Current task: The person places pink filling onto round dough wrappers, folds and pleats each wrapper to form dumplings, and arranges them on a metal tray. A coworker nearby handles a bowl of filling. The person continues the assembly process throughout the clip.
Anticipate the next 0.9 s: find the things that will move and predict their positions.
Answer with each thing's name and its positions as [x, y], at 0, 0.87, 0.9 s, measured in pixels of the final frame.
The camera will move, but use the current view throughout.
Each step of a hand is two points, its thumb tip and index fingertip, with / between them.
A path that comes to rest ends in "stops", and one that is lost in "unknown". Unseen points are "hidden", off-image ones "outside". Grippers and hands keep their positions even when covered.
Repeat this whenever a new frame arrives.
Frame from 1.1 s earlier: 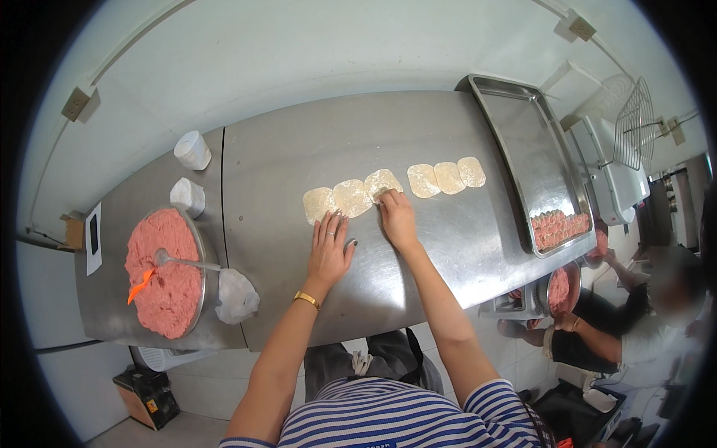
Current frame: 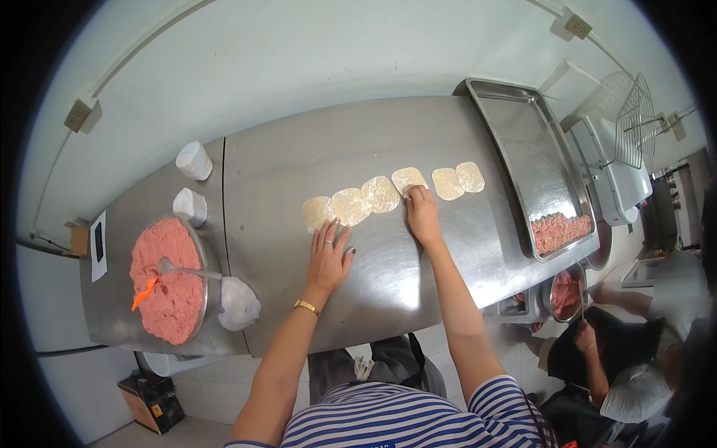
floured dough wrapper: [447, 184] [430, 179] [426, 178]
right hand: [409, 201]/[408, 194] [428, 196]/[429, 190] [426, 195]/[427, 188]

